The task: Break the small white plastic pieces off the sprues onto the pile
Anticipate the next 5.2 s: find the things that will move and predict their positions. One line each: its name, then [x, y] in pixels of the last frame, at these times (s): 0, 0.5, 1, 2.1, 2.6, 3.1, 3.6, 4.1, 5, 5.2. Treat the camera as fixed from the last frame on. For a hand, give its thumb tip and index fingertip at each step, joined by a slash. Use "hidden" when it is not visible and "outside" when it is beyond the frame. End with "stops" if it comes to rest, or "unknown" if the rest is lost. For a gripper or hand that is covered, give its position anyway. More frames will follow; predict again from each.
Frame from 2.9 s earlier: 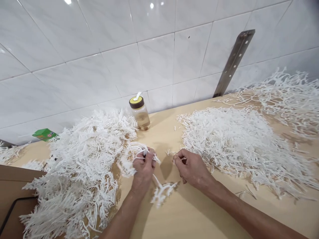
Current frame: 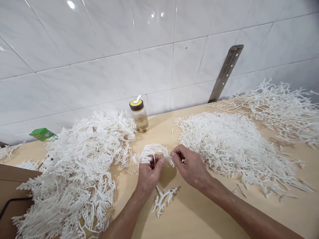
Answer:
white branched plastic sprue: [154, 171] [154, 173] [154, 173] [152, 172] [152, 170] [153, 172] [152, 173] [153, 173] [147, 168] [149, 169]
right hand: [174, 154]/[175, 159] [170, 159]/[168, 163] [169, 161]/[164, 158] [168, 160]/[169, 163] [168, 155]/[171, 163] [168, 154]/[171, 162] [168, 160]/[170, 168] [165, 163]/[166, 165] [166, 166]/[165, 168] [174, 159]/[172, 158]

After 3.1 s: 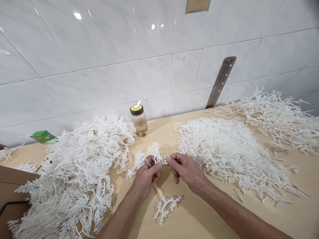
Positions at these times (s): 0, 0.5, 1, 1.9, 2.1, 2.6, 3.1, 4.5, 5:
white branched plastic sprue: [152, 175] [151, 177] [152, 177] [146, 172] [148, 173] [151, 175] [146, 173] [150, 173] [150, 174]
left hand: [163, 162]/[158, 165] [164, 162]/[160, 169] [160, 164]/[162, 166] [154, 157]/[152, 161] [156, 159]/[154, 163] [160, 161]/[159, 165] [158, 157]/[156, 163] [155, 157]/[153, 162] [160, 158]/[157, 165]
right hand: [167, 158]/[169, 166] [166, 164]/[169, 172] [163, 167]/[165, 169] [165, 170]/[164, 172] [172, 164]/[171, 162] [166, 165]/[166, 169] [173, 162]/[172, 162] [164, 158]/[166, 163] [166, 162]/[166, 160]

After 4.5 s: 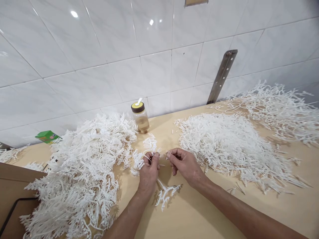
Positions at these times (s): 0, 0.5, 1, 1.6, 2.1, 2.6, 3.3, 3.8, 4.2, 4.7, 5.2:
left hand: [158, 153]/[155, 158] [163, 154]/[159, 161] [164, 157]/[162, 161] stops
right hand: [166, 154]/[168, 158] [168, 157]/[168, 155] [168, 157]/[169, 162] [169, 159]/[170, 164] [171, 161]/[170, 166] [171, 159]/[173, 165] [168, 159]/[170, 157] [168, 155]/[168, 159] [168, 156]/[167, 160] [167, 156]/[169, 160] [167, 158]/[166, 158]

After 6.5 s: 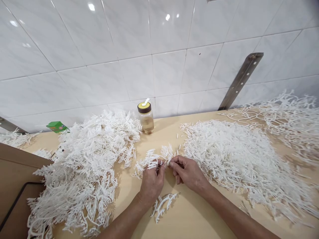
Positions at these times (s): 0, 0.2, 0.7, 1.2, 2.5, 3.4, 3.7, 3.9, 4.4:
left hand: [165, 164]/[166, 169] [165, 166]/[164, 172] [163, 162]/[162, 167] [166, 163]/[166, 168] [165, 161]/[159, 170] [164, 161]/[162, 167] [163, 160]/[161, 170] [164, 160]/[161, 169] [165, 163]/[158, 170]
right hand: [170, 163]/[172, 169] [173, 163]/[174, 169] [175, 161]/[176, 161] [174, 161]/[173, 165] [172, 163]/[171, 167] [171, 165]/[168, 165] [171, 164]/[168, 164] [170, 165]/[167, 166] [170, 165]/[169, 164]

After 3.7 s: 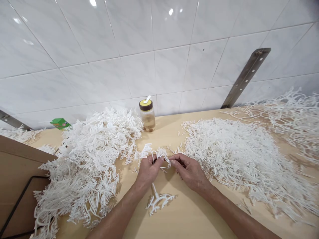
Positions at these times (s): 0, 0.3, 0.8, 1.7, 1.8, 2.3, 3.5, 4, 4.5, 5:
left hand: [164, 157]/[162, 167] [165, 156]/[162, 166] [166, 159]/[159, 167] [167, 159]/[157, 169] [166, 158]/[156, 169] [167, 159]/[164, 164] [168, 160]/[165, 165] [160, 153]/[157, 160] [163, 155]/[160, 163] [165, 158]/[162, 163]
right hand: [172, 160]/[169, 161] [171, 162]/[168, 163] [170, 161]/[170, 161] [171, 160]/[171, 165] [171, 161]/[171, 166] [170, 162]/[172, 166] [169, 163]/[175, 170] [167, 167]/[168, 171] [170, 162]/[169, 163] [167, 163]/[168, 167]

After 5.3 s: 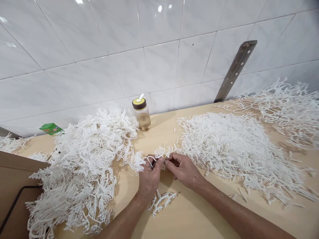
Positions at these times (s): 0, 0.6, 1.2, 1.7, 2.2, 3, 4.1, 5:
left hand: [163, 157]/[161, 163] [162, 158]/[162, 162] [160, 162]/[165, 161] [159, 153]/[156, 161] [161, 155]/[159, 162] [161, 157]/[160, 163] [158, 153]/[157, 161] [162, 156]/[161, 162]

